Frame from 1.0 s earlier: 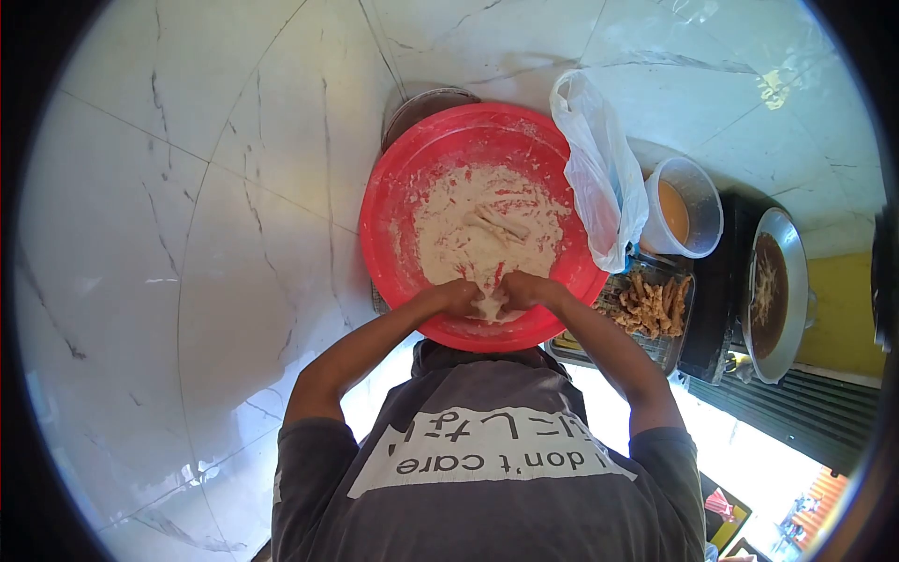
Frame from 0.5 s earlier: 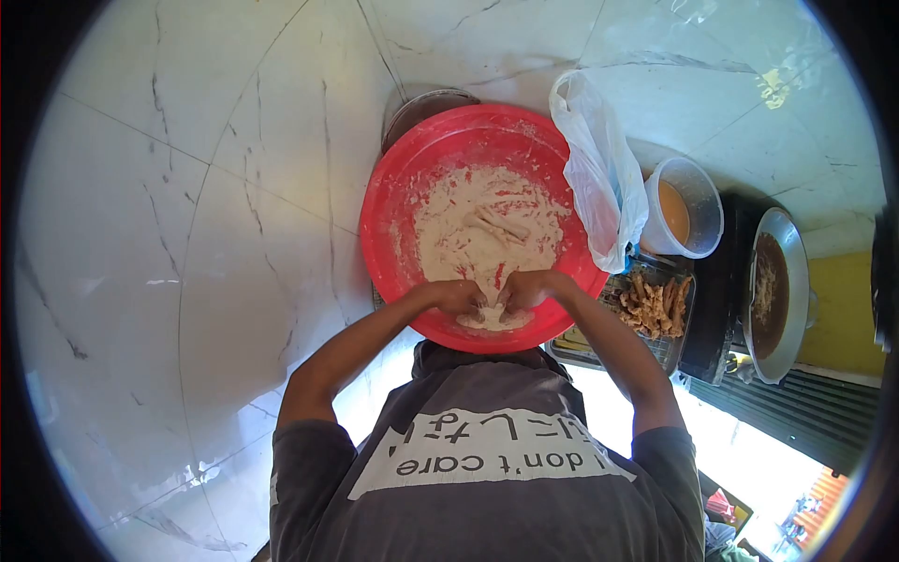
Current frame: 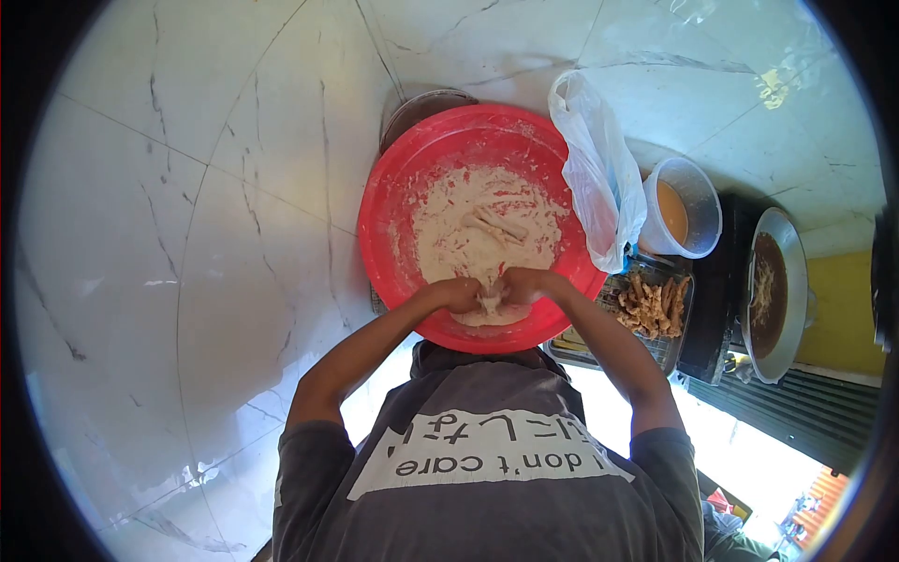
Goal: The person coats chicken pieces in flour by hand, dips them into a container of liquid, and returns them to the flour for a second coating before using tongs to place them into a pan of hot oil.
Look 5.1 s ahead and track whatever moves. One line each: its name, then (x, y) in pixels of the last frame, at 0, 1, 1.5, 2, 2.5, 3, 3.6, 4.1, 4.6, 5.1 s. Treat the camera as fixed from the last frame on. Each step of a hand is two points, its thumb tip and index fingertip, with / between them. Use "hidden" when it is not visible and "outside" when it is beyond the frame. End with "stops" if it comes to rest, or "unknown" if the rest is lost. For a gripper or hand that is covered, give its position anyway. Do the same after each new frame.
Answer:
flour-coated chicken piece: (490, 299) (490, 288) (493, 307) (492, 298) (490, 278) (489, 306) (490, 280) (487, 293) (490, 308) (489, 307)
left hand: (478, 317)/(481, 302) (477, 299)/(475, 272) (480, 322)/(487, 305) (478, 312)/(487, 298) (483, 291)/(479, 271) (475, 320)/(472, 310) (468, 284)/(470, 267) (478, 307)/(482, 287) (473, 319)/(480, 300) (476, 326)/(484, 304)
right hand: (502, 312)/(499, 301) (511, 294)/(504, 273) (504, 317)/(504, 304) (507, 305)/(506, 299) (496, 280)/(496, 266) (505, 318)/(499, 306) (514, 284)/(507, 274) (493, 302)/(496, 291) (507, 319)/(500, 301) (499, 315)/(496, 305)

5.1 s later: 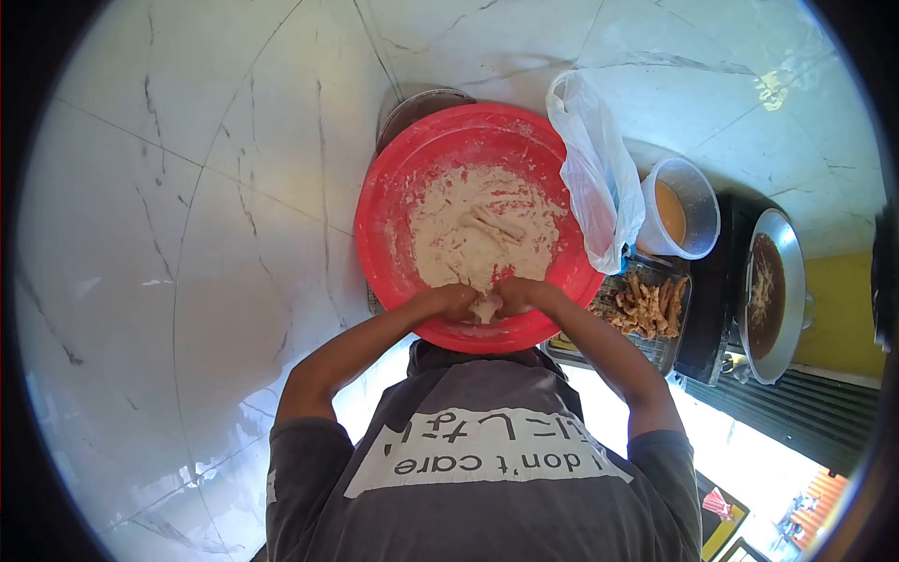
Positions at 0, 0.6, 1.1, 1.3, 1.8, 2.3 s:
flour-coated chicken piece: (486, 306) (485, 299) (485, 277) (483, 309) (490, 304) (486, 283)
left hand: (473, 326)/(481, 303) (471, 320)/(480, 304) (476, 307)/(473, 290) (474, 325)/(477, 310) (479, 323)/(486, 305) (478, 300)/(482, 275)
right hand: (496, 315)/(493, 305) (498, 313)/(501, 299) (495, 295)/(494, 282) (496, 320)/(495, 304) (505, 310)/(505, 300) (496, 298)/(498, 290)

